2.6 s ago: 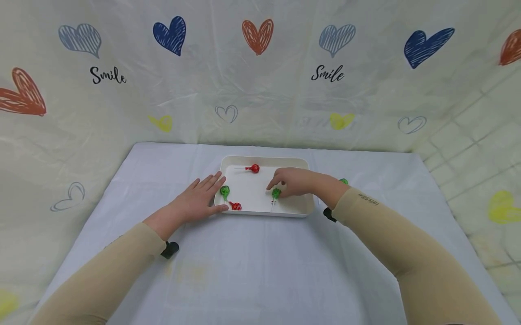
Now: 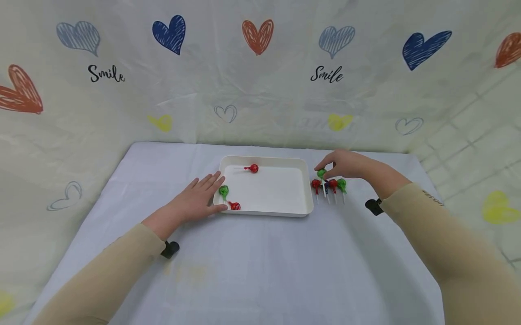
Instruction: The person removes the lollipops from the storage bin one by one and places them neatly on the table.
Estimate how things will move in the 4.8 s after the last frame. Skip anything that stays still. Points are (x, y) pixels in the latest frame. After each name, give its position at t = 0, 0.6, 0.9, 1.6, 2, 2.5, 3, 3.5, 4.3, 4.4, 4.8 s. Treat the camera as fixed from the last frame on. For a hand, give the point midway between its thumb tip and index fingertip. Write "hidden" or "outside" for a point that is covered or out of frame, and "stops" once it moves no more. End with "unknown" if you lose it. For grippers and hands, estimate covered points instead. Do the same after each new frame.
green lollipop: (322, 175) (354, 180) (351, 183) (358, 186) (356, 186) (349, 185) stops
right hand: (327, 176) (358, 180) (356, 183) (355, 174) (359, 179) (355, 185) (355, 181) (358, 185) (354, 184) (355, 183) (355, 178)

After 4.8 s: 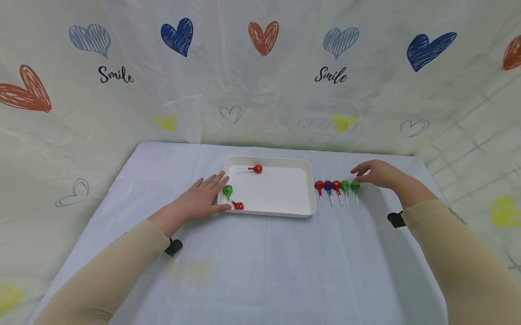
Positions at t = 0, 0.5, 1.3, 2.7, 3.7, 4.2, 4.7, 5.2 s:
red lollipop: (238, 206) (238, 206) (238, 206) (260, 196) (262, 191) (261, 193) (261, 194) (270, 181)
right hand: (359, 178) (328, 170) (256, 196) (267, 199) (269, 194) (267, 193) (267, 195) (275, 181)

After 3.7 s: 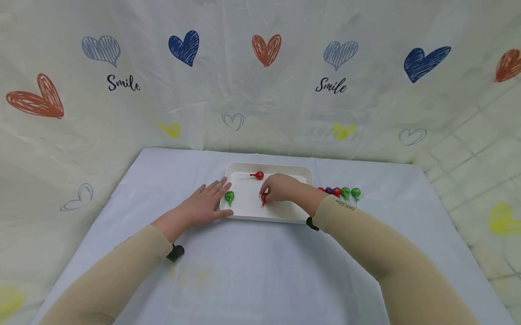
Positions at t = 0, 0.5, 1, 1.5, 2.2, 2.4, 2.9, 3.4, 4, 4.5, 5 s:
red lollipop: (264, 197) (262, 199) (263, 199) (271, 186) (312, 176) (334, 180) (369, 188) (365, 193) stops
right hand: (270, 200) (268, 199) (268, 201) (277, 187) (317, 177) (339, 180) (373, 188) (368, 192) (370, 184) (348, 179) (295, 173)

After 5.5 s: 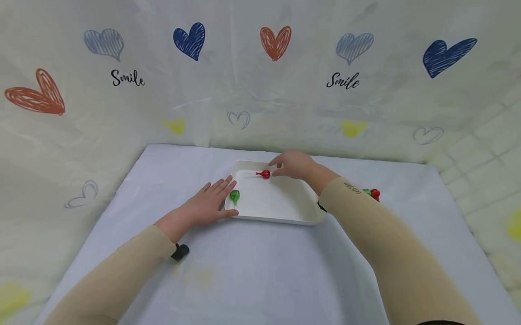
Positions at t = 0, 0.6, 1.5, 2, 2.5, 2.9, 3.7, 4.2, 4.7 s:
red lollipop: (265, 174) (265, 173) (270, 185) (269, 184) (271, 188) (271, 187) (292, 175) (329, 177) (381, 185)
right hand: (278, 172) (272, 176) (278, 181) (273, 185) (275, 188) (276, 187) (298, 175) (334, 177) (386, 186)

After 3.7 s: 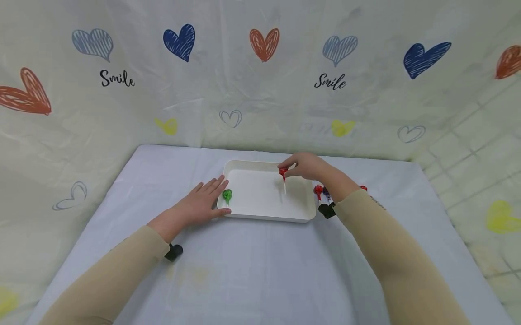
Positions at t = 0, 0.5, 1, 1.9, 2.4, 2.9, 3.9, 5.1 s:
red lollipop: (282, 172) (318, 174) (367, 180) (372, 192) stops
right hand: (288, 173) (323, 174) (372, 181) (376, 192) (379, 185) (359, 180) (277, 182) (235, 195)

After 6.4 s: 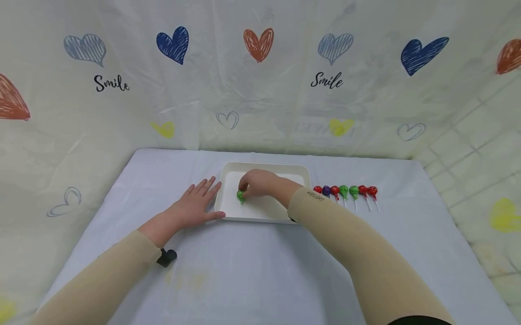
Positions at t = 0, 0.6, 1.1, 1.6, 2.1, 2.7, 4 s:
green lollipop: (241, 196) (238, 196) (246, 195) (256, 186) (280, 179) (329, 177) (382, 191)
right hand: (248, 195) (242, 197) (249, 198) (260, 186) (285, 179) (334, 176) (386, 188)

